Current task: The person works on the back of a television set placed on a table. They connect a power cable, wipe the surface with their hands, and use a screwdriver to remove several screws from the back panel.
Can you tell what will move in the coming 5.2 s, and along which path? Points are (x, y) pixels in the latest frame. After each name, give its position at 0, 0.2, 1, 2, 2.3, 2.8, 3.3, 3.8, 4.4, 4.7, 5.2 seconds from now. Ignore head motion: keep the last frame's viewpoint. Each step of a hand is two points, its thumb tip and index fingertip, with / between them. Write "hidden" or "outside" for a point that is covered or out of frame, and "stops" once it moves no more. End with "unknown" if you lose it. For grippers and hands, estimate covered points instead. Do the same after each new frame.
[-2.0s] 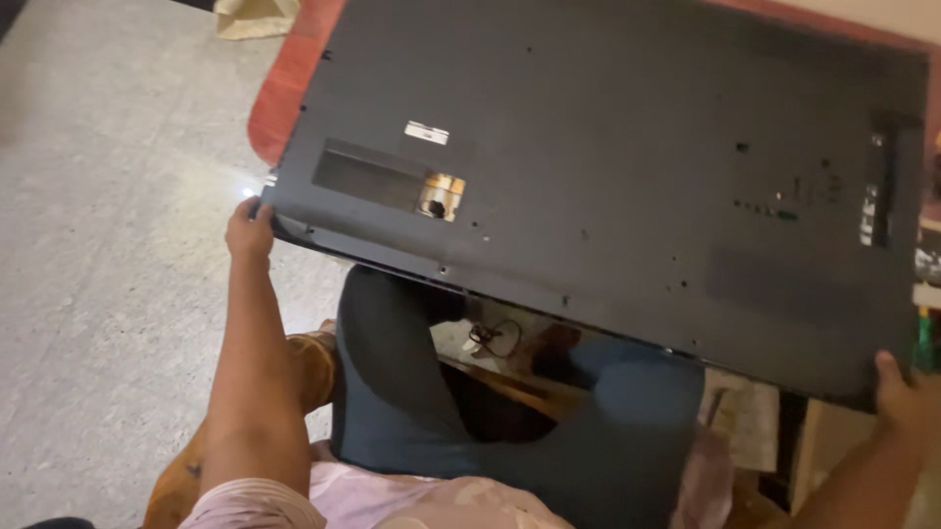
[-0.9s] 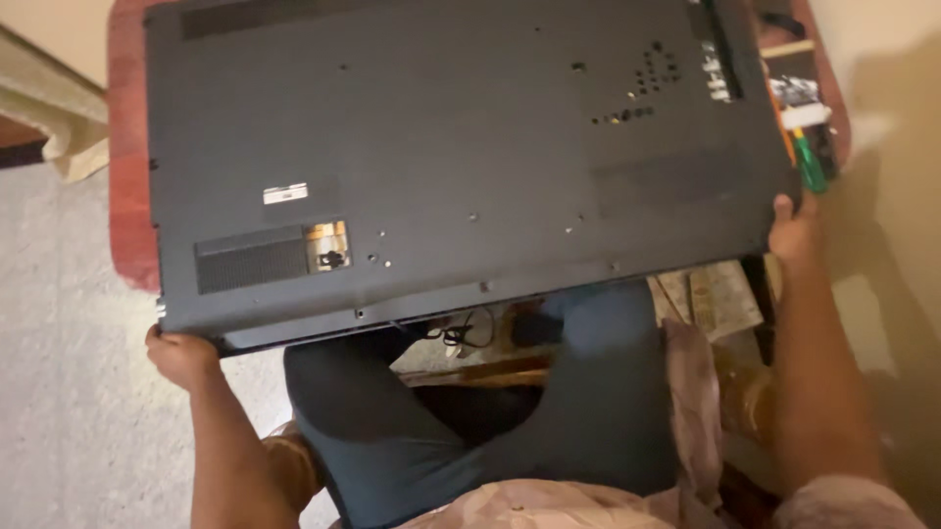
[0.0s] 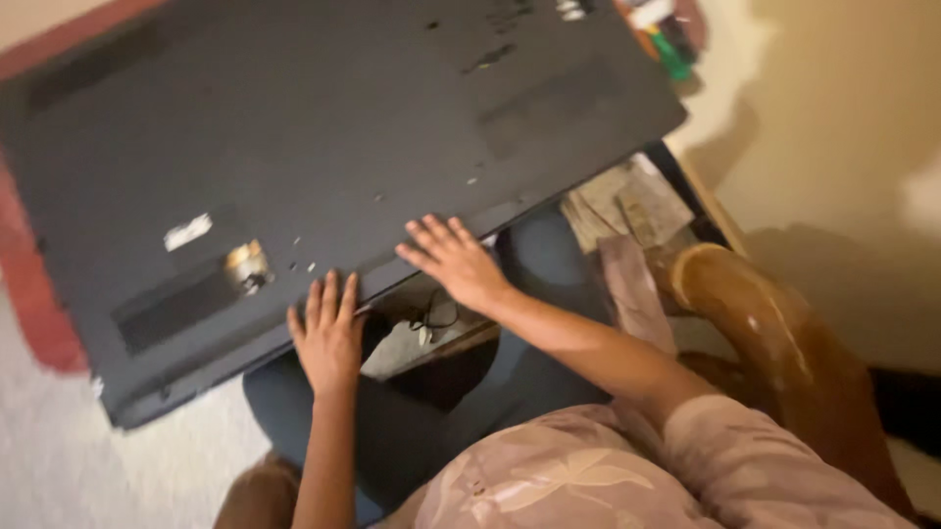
black television back panel: (338, 140) (353, 133) (337, 116) (331, 116) (325, 120) (334, 120) (329, 120) (329, 118) (326, 124) (331, 124) (321, 120)
black power cable with plug: (431, 316) (431, 316) (431, 316) (431, 316) (397, 316) (377, 314) (354, 316) (347, 321) (342, 321) (343, 327) (327, 328)
left hand: (363, 315)/(350, 274) (361, 305)/(352, 273) (100, 343)/(82, 361) (304, 349)/(282, 336) (302, 343)/(271, 318) (301, 323)/(284, 301) (291, 328)/(290, 303) (283, 315)/(267, 294) (295, 348)/(288, 330) (281, 339)/(257, 279) (257, 342)/(240, 278)
right hand: (436, 262)/(397, 241) (439, 263)/(401, 243) (648, 99)/(684, 96) (393, 315)/(385, 299) (358, 323)/(359, 328) (349, 333)/(355, 342) (320, 327)/(315, 327) (314, 325)/(315, 334) (315, 326)/(308, 330) (317, 333)/(304, 330) (282, 303)/(274, 292)

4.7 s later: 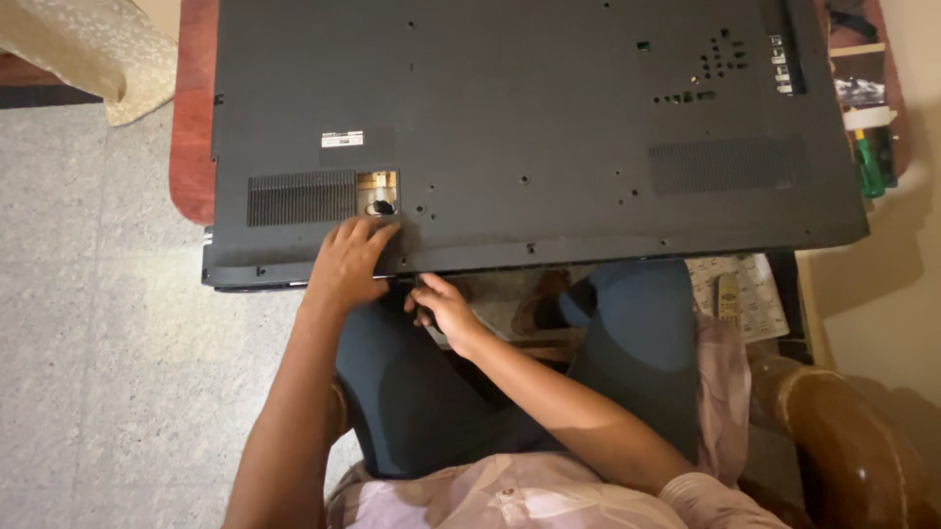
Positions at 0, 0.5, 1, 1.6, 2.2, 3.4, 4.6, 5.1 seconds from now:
black television back panel: (523, 109) (513, 101) (508, 99) (511, 102) (512, 101) (499, 100) (497, 83) (481, 63)
black power cable with plug: (415, 289) (401, 284) (372, 218) (378, 212) (377, 209) (375, 146) (308, 118) (334, 84)
left hand: (387, 281)/(394, 220) (370, 275)/(383, 213) (356, 267)/(376, 210) (368, 211)/(358, 201) (379, 200)/(365, 200) (359, 193)/(358, 187) (297, 102)/(308, 103) (327, 209)/(345, 180)
right hand: (415, 289)/(404, 281) (398, 248)/(394, 235) (390, 207)/(359, 198) (371, 190)/(346, 182) (407, 215)/(386, 209) (356, 154)/(357, 174) (411, 220)/(394, 218) (403, 198)/(376, 202)

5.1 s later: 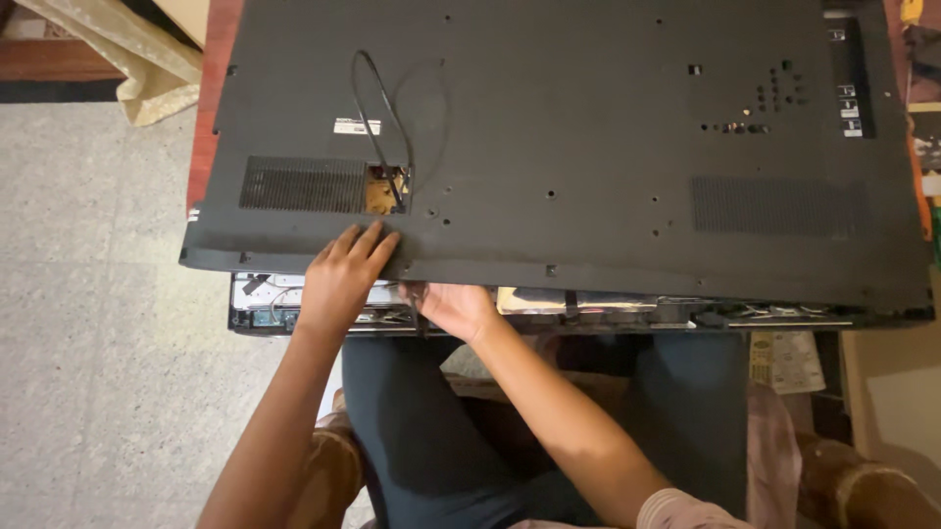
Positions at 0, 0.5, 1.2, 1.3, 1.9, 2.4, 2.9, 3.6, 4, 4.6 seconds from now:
black television back panel: (551, 118) (569, 127) (573, 145) (573, 144) (568, 135) (566, 134) (603, 170) (603, 170) (603, 170) (543, 128)
black power cable with plug: (379, 118) (404, 160) (424, 179) (427, 180) (342, 143) (323, 120) (421, 238) (529, 370) (468, 329) (468, 329)
left hand: (369, 261)/(391, 232) (386, 308)/(410, 278) (427, 318)/(393, 251) (426, 282)/(376, 223) (349, 141)/(348, 147) outside (409, 334)/(497, 291) (498, 341)/(485, 327) (371, 265)/(380, 277) (354, 273)/(366, 288)
right hand: (448, 248)/(419, 250) (431, 243)/(403, 232) (447, 227)/(414, 213) (448, 228)/(416, 215) (454, 243)/(420, 230) (466, 287)/(445, 279) (536, 326)/(576, 244) (554, 411)/(540, 371) (616, 305)/(615, 301) (735, 270)/(732, 278)

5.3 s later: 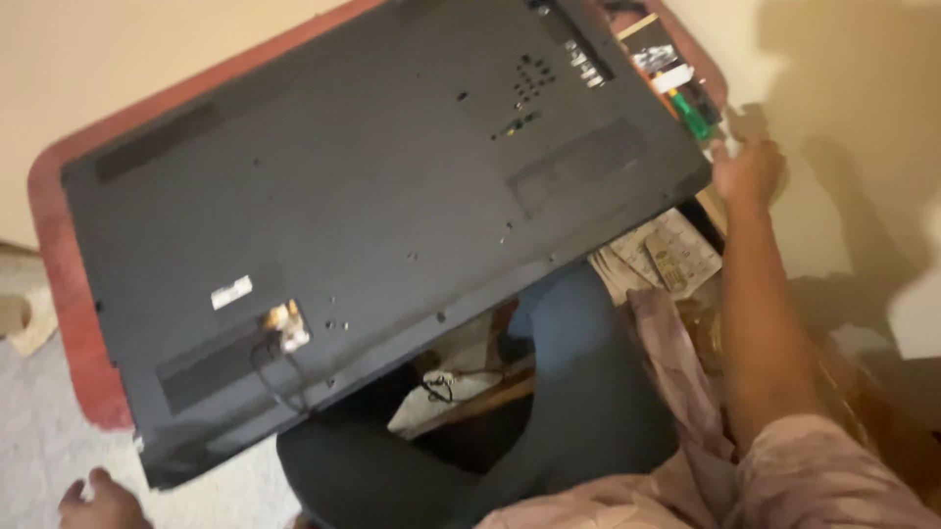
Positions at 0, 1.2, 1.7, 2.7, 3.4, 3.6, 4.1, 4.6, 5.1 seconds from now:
black television back panel: (379, 191) (409, 192) (381, 198) (378, 277) (367, 210) (363, 197) (364, 214) (359, 196) (359, 186)
left hand: (98, 449)/(102, 459) (149, 414)/(136, 421) (130, 335)/(115, 345) (351, 81)/(317, 55) (436, 284)/(387, 242) (423, 273)/(382, 233) (412, 230)/(371, 195) (366, 259)/(324, 223) (369, 269)/(333, 237)
right hand: (716, 147)/(741, 139) (703, 117)/(715, 119) (679, 144)/(690, 141) (475, 1)/outside (465, 195)/(475, 142) (469, 182)/(474, 138) (498, 133)/(528, 88) (533, 144)/(563, 99) (536, 152)/(556, 103)

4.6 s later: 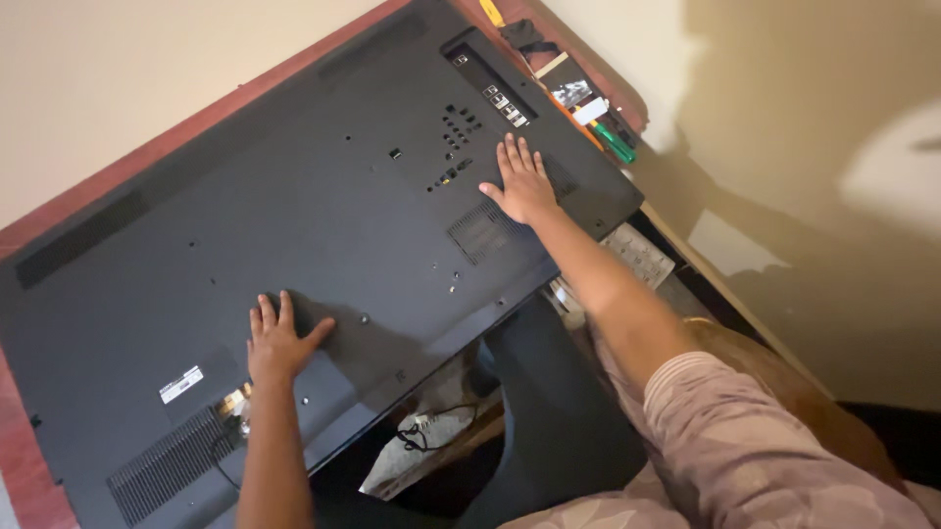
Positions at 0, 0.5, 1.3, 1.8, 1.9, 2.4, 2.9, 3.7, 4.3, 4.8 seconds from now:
black television back panel: (316, 253) (314, 245) (340, 251) (351, 233) (349, 232) (349, 231) (352, 235) (337, 252) (321, 239) (320, 237)
left hand: (329, 320)/(282, 290) (333, 331)/(293, 303) outside outside outside outside outside outside outside/(140, 519) (124, 395)/(37, 426)
right hand: (479, 184)/(501, 137) (483, 191)/(495, 141) (622, 222)/(638, 193) (634, 163)/(644, 162) (635, 157)/(644, 150) (639, 152)/(651, 145) (639, 155)/(648, 151) (615, 198)/(614, 208) (601, 200)/(588, 204) (514, 174)/(527, 140)

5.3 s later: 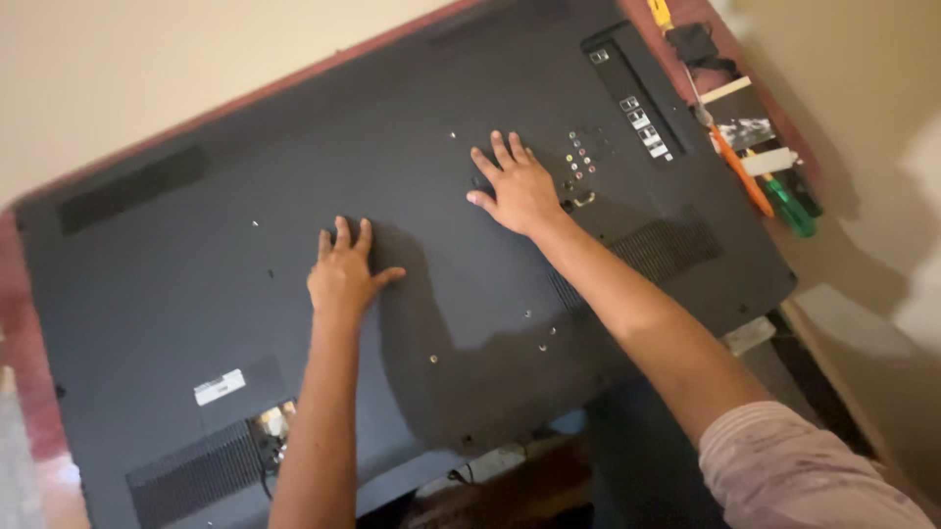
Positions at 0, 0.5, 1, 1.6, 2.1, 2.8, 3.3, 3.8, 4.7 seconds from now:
black television back panel: (394, 267) (378, 284) (384, 278) (382, 257) (378, 262) (389, 262) (406, 249) (398, 249) (391, 245)
left hand: (403, 276)/(363, 221) (408, 284)/(350, 233) (412, 269)/(350, 230) (453, 339)/(431, 288) (544, 328)/(512, 265) (437, 305)/(384, 269) (377, 302)/(326, 274) (454, 370)/(418, 328) (422, 399)/(426, 359)
right hand: (470, 199)/(475, 151) (554, 33)/outside (552, 80)/(567, 19) (490, 340)/(471, 286) (584, 219)/(595, 191) (482, 278)/(485, 216) (417, 270)/(429, 208) (469, 381)/(457, 330) (494, 373)/(466, 347)

